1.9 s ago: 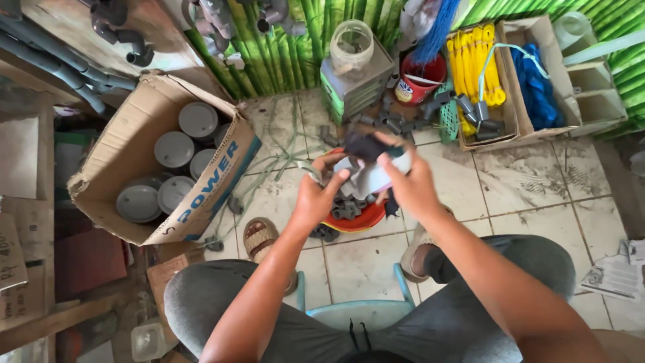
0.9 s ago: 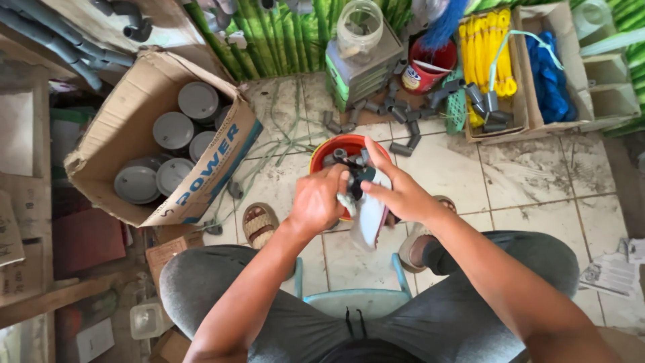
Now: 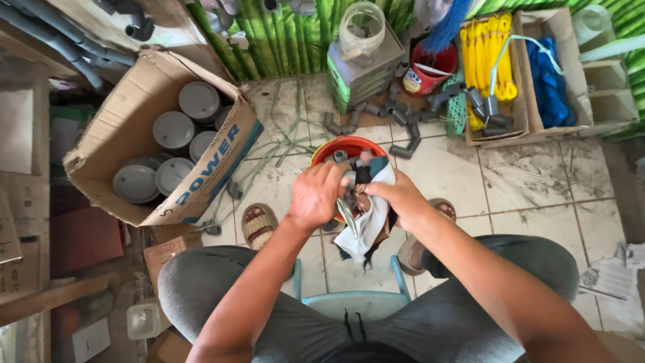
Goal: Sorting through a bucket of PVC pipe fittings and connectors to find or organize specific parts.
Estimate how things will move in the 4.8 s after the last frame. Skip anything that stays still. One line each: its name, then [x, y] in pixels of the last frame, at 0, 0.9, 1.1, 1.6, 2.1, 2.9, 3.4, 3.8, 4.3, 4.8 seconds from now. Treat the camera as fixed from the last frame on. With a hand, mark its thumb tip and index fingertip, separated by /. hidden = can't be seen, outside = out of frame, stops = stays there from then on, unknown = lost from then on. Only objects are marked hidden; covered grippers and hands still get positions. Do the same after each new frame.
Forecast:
white and dark patchwork rag: [367, 210] [373, 188] [365, 200] [385, 203] [391, 180] [374, 190] [371, 209] [384, 183] [384, 178] [371, 174]
grey PVC elbow fitting: [348, 179] [338, 160] [339, 168] [335, 153] [344, 157] [341, 167] [345, 166] [328, 154] [333, 153] [339, 153]
pale plastic string: [347, 216] [302, 148] [303, 144] [308, 159] [315, 155] [339, 180] [352, 194] [286, 146] [292, 145] [306, 148]
left hand: [345, 179]/[348, 168] [343, 164]/[340, 170] [343, 162]/[332, 183] [345, 158]/[337, 147] [340, 163]/[353, 145] [340, 181]/[338, 184] [348, 177]/[350, 161] [319, 146]/[332, 153] [325, 147]/[337, 149] [335, 156]/[343, 160]
right hand: [360, 189]/[360, 171] [358, 201]/[374, 126] [373, 188]/[351, 169] [379, 172]/[382, 163] [391, 174]/[402, 109] [364, 199]/[370, 133] [368, 172]/[371, 160] [374, 171]/[373, 153] [365, 183]/[375, 149] [368, 185]/[371, 167]

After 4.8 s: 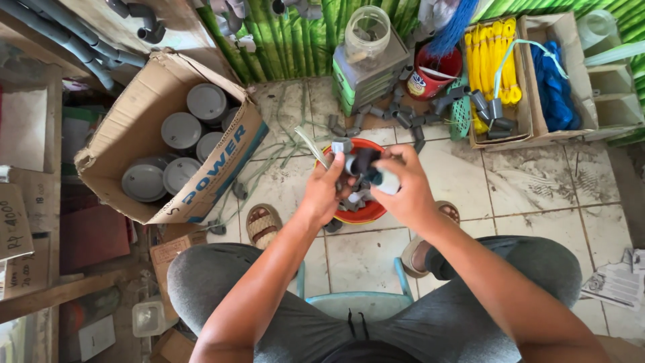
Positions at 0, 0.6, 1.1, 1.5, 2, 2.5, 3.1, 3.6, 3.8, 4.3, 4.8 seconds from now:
white and dark patchwork rag: [376, 173] [367, 187] [375, 213] [380, 186] [385, 183] [381, 184] [383, 184] [398, 176] [380, 187] [391, 190] [394, 189]
grey PVC elbow fitting: [344, 153] [349, 151] [359, 161] [354, 153] [331, 143] [350, 168] [355, 157] [359, 159] [356, 155] [344, 152] [379, 147]
pale plastic string: [311, 147] [315, 154] [321, 154] [311, 154] [289, 145] [309, 158] [329, 165] [309, 160] [305, 160] [295, 157] [296, 134]
left hand: [340, 156]/[348, 160] [345, 160]/[353, 151] [356, 166]/[365, 142] [353, 165]/[354, 159] [322, 137]/[333, 135] [341, 159]/[359, 167] [355, 167]/[350, 152] [350, 160]/[359, 153] [348, 162]/[350, 146] [335, 150]/[338, 161] [301, 146]/[324, 140]
right hand: [373, 184]/[376, 167] [365, 193]/[359, 181] [361, 199]/[368, 181] [374, 191]/[369, 182] [372, 189]/[376, 177] [363, 190]/[362, 176] [375, 177]/[377, 164] [390, 157]/[401, 146] [368, 172]/[378, 164] [371, 190]/[380, 129] [391, 151]/[400, 160]

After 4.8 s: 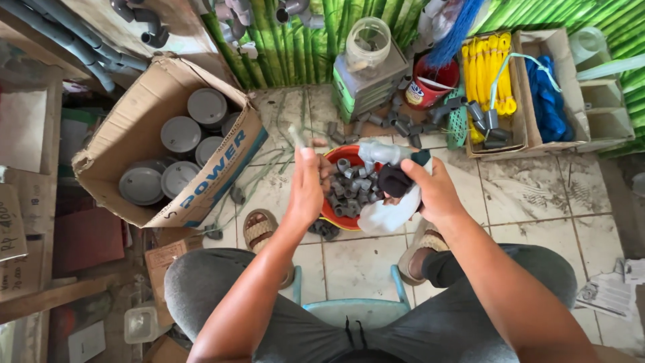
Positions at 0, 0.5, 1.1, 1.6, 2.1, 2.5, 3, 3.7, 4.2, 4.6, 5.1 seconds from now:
white and dark patchwork rag: [394, 196] [412, 200] [407, 198] [394, 200] [401, 203] [401, 197] [405, 197] [392, 201] [395, 197] [408, 188] [388, 211]
grey PVC elbow fitting: [380, 154] [413, 155] [401, 156] [381, 167] [384, 167] [387, 159] [389, 159] [372, 172] [362, 167] [374, 181] [344, 186]
pale plastic string: [298, 140] [333, 146] [356, 171] [348, 172] [350, 175] [354, 174] [360, 171] hidden hidden hidden [370, 186]
left hand: [303, 152]/[325, 146] [322, 154]/[335, 148] [355, 174]/[353, 166] [342, 182]/[344, 141] [356, 179]/[356, 173] [364, 185]/[356, 157] [352, 176]/[357, 180] [360, 188]/[356, 153] [345, 169]/[365, 166] [367, 186]/[375, 182] [338, 201]/[344, 177]
right hand: [392, 158]/[401, 168] [449, 156]/[395, 171] [428, 154]/[393, 175] [401, 167]/[405, 171] [408, 171]/[405, 180] [418, 154]/[392, 175] [417, 152]/[392, 174] [396, 167]/[401, 185] [391, 173]/[393, 162] [394, 172]/[394, 174] [401, 174]/[409, 179]

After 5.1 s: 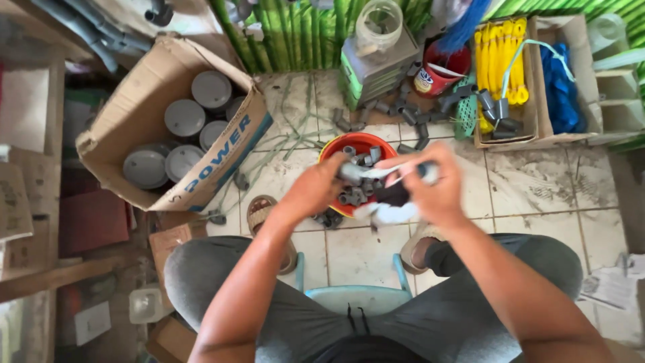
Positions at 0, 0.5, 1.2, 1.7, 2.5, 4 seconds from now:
white and dark patchwork rag: [395, 198] [398, 213] [412, 240] [435, 246] [430, 201] [380, 178]
grey PVC elbow fitting: [351, 172] [358, 177] [347, 210] [326, 208] [301, 166] hidden
pale plastic string: [378, 172] [374, 190] [369, 217] [374, 210] [369, 165] [325, 107]
left hand: [343, 188]/[350, 164] [350, 187]/[353, 164] [341, 215]/[350, 204] [316, 202]/[325, 191] [299, 172]/[294, 159] [339, 95]/[348, 100]
right hand: [411, 161]/[418, 166] [369, 201]/[371, 179] [390, 228]/[394, 236] [417, 229]/[413, 239] [433, 174]/[421, 182] [369, 154]/[367, 147]

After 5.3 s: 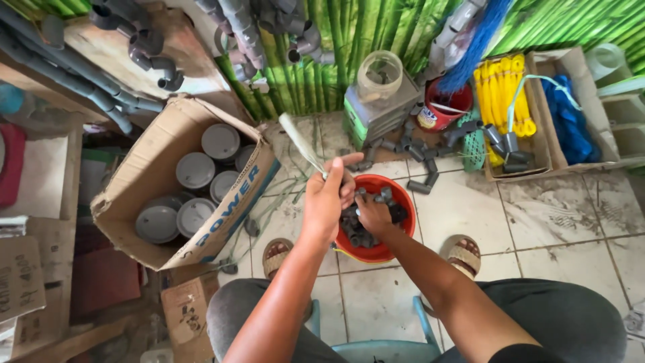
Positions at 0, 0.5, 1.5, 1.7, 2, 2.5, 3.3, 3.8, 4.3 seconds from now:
white and dark patchwork rag: [388, 211] [394, 188] [437, 181] [400, 195] [437, 187] [411, 203] [414, 202] [383, 180] [410, 206]
pale plastic string: [302, 145] [316, 163] [359, 175] [357, 174] [366, 179] [345, 174] [344, 168] [319, 170] [317, 164]
grey PVC elbow fitting: hidden [372, 177] [394, 195] [381, 201] [402, 202] [383, 198] [384, 174] [374, 169] [365, 165]
left hand: [337, 161]/[359, 154] [349, 163]/[357, 198] [403, 206]/[389, 181] [392, 206]/[379, 193] [404, 216]/[392, 186] [388, 202]/[382, 185] [375, 186]/[367, 175] [352, 179]/[355, 190] [348, 173]/[360, 183]
right hand: [361, 211]/[358, 195] [375, 186]/[381, 161] [441, 186]/[451, 158] [393, 207]/[394, 179] [438, 164]/[463, 136] [404, 233]/[402, 179] [422, 162]/[407, 178] [396, 214]/[380, 202] [419, 213]/[408, 179]

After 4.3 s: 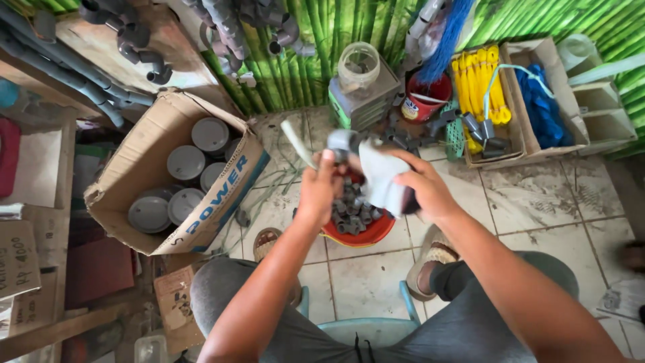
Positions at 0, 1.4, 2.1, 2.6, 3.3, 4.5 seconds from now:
white and dark patchwork rag: [384, 178] [390, 180] [358, 162] [358, 168] [379, 199] [357, 199]
pale plastic string: [297, 143] [349, 150] [312, 150] [307, 145] [331, 153] [295, 144]
grey PVC elbow fitting: [343, 143] [367, 168] [335, 154] [331, 151] [351, 184] [335, 178]
left hand: [326, 150]/[339, 160] [365, 174]/[355, 170] [337, 163]/[340, 176] [330, 159]/[341, 175] [348, 176]/[356, 176] [332, 160]/[336, 176]
right hand: [392, 185]/[382, 154] [390, 176]/[385, 155] [378, 187]/[356, 183] [372, 194]/[352, 176] [390, 207]/[371, 182] [394, 198]/[377, 147]

